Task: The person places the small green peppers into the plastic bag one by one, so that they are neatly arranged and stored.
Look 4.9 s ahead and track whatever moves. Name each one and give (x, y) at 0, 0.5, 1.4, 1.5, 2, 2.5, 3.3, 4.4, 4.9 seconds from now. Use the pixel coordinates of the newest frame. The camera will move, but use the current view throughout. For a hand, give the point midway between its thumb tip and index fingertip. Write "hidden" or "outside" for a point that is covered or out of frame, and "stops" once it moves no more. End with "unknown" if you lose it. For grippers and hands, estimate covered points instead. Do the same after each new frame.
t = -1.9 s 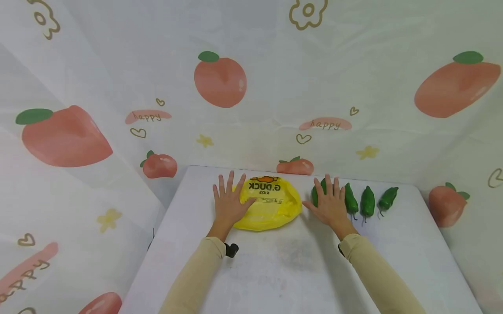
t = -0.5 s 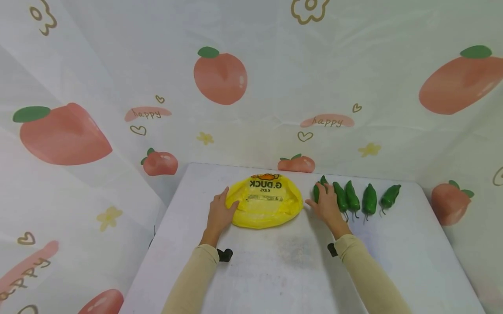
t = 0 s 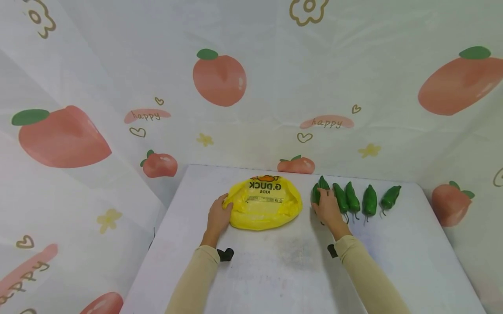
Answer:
small green pepper: (317, 195) (316, 196) (315, 197) (316, 199) (316, 204) (314, 202) (307, 190) (286, 187) (277, 187)
right hand: (315, 196) (313, 198) (315, 200) (315, 199) (312, 199) (312, 194) (307, 181) (286, 178) (278, 178)

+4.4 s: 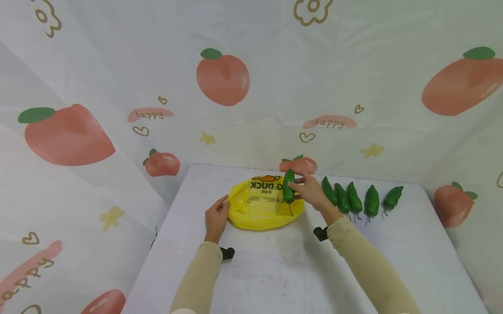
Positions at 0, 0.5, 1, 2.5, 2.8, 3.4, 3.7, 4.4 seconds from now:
small green pepper: (288, 187) (279, 187) (270, 189) (255, 196) (254, 198) stops
right hand: (288, 177) (280, 178) (271, 182) (256, 188) (255, 191) (251, 194) (250, 195) (251, 191)

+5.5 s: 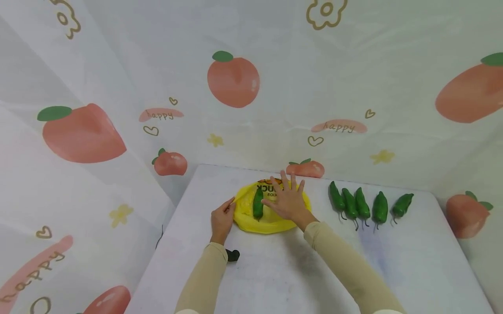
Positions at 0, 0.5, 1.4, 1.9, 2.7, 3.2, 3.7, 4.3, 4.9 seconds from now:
right hand: (265, 189) (276, 190) (300, 188) (314, 191) (325, 196) (329, 195) stops

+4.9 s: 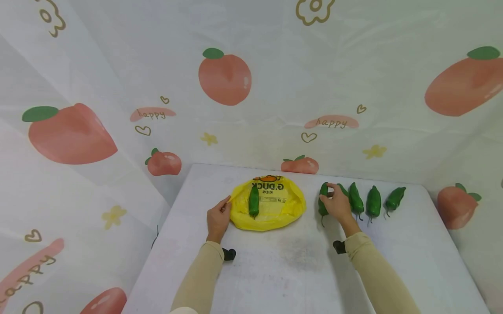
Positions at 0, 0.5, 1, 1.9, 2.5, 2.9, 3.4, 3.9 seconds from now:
small green pepper: (324, 199) (319, 195) (311, 190) (295, 188) (278, 187) (273, 187) (268, 191) (265, 196)
right hand: (324, 190) (320, 186) (313, 181) (296, 179) (279, 178) (274, 179) (269, 183) (266, 188)

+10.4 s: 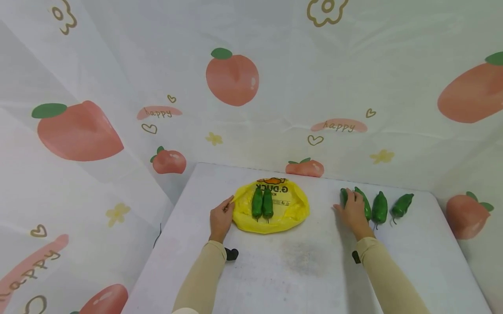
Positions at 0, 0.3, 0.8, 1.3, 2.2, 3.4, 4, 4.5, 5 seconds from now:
small green pepper: (347, 202) (346, 203) (345, 204) (342, 207) (334, 209) (312, 194) (298, 193) (293, 191) (286, 197)
right hand: (342, 198) (344, 200) (344, 203) (341, 206) (334, 203) (315, 187) (301, 187) (295, 185) (288, 191)

